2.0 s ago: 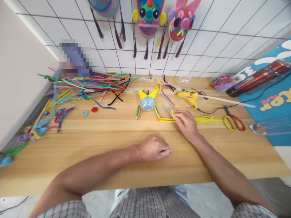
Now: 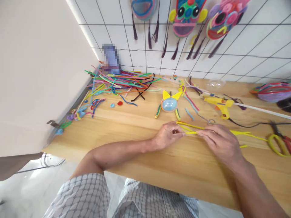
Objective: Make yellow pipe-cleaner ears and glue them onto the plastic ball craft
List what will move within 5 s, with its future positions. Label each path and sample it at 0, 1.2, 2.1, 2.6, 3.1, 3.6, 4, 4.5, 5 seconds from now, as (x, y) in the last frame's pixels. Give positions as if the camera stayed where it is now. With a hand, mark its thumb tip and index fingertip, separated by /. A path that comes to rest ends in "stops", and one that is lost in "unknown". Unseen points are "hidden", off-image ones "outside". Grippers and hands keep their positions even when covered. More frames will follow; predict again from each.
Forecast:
long yellow pipe cleaner: (232, 133) (216, 121) (213, 117) (212, 109) (231, 128) (242, 130) (241, 126) (244, 148) (250, 120)
left hand: (186, 135)/(180, 137) (184, 131)/(179, 134) (185, 127)/(177, 130) (188, 131)/(183, 132) (188, 136)/(181, 138) (180, 133)/(179, 139) (180, 132)/(177, 137) (180, 134)/(178, 137) (179, 135)/(178, 137)
right hand: (200, 132)/(196, 133) (220, 119)/(219, 120) (223, 118)/(216, 115) (224, 121)/(217, 112) (216, 130)/(204, 130) (223, 124)/(211, 130) (256, 123)/(244, 122) (216, 137)/(259, 136) (236, 144)/(244, 128)

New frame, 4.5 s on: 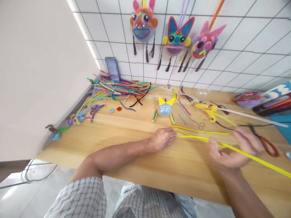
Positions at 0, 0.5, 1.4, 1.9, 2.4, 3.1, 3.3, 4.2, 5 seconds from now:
long yellow pipe cleaner: (230, 147) (233, 124) stops
left hand: (175, 137)/(173, 140) (174, 137)/(173, 140) (175, 132)/(176, 133) (176, 132)/(175, 134) (181, 135)/(180, 136) (139, 85)/(142, 86) (129, 79)/(134, 78) (134, 81)/(133, 82) (136, 81)/(136, 84)
right hand: (205, 137)/(232, 132) (220, 141)/(223, 127) (186, 128)/(185, 130) (189, 126)/(187, 126) (190, 126)/(188, 126) (190, 126)/(187, 126) (189, 127)/(187, 126) stops

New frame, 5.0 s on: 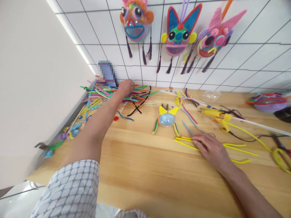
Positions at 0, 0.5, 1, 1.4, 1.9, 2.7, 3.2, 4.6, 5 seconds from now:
red pipe cleaner: hidden (130, 77) (193, 193) (214, 162) (201, 144) (191, 136) (189, 145) (199, 144) (197, 144)
left hand: (134, 86)/(135, 88) (125, 50)/(125, 53) unknown
right hand: (194, 140)/(192, 140) (196, 140)/(194, 141) (208, 163)/(203, 146) (200, 158)/(193, 153) (187, 143)/(183, 142) (186, 138)/(187, 129) (178, 141)/(176, 141) (183, 139)/(180, 138) (182, 139)/(178, 139)

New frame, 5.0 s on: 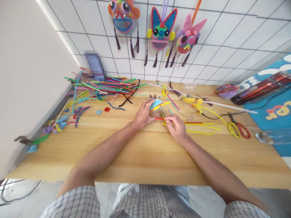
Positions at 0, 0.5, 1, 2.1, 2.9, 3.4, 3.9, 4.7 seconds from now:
left hand: (158, 115)/(155, 101) (159, 117)/(155, 101) (158, 114)/(153, 106) stops

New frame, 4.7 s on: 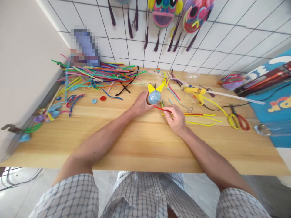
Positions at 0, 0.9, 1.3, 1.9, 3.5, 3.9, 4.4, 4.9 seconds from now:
right hand: (165, 111)/(161, 110) (165, 111)/(161, 110) (165, 111)/(161, 109) (164, 110)/(161, 109) (197, 99)/(200, 101) (196, 101)/(202, 95) (199, 102)/(204, 96) (199, 101)/(203, 94)

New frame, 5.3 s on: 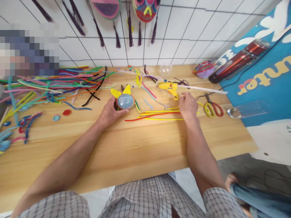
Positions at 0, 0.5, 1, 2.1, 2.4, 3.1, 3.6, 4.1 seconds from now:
red pipe cleaner: (155, 114) (155, 114) (154, 114) (157, 104) (147, 108) (140, 115) (148, 123) (150, 125)
left hand: (129, 110)/(121, 101) (131, 109)/(121, 95) (120, 100)/(118, 88) (138, 117)/(133, 119) (135, 115)/(132, 115) (134, 121)/(133, 119) (139, 124)/(138, 124) (132, 117)/(140, 117)
right hand: (181, 96)/(180, 94) (173, 97)/(172, 97) (149, 117)/(147, 116) (150, 107)/(147, 106) (146, 110)/(145, 111) (140, 119)/(142, 118) (139, 123)/(140, 122) (140, 124)/(141, 122)

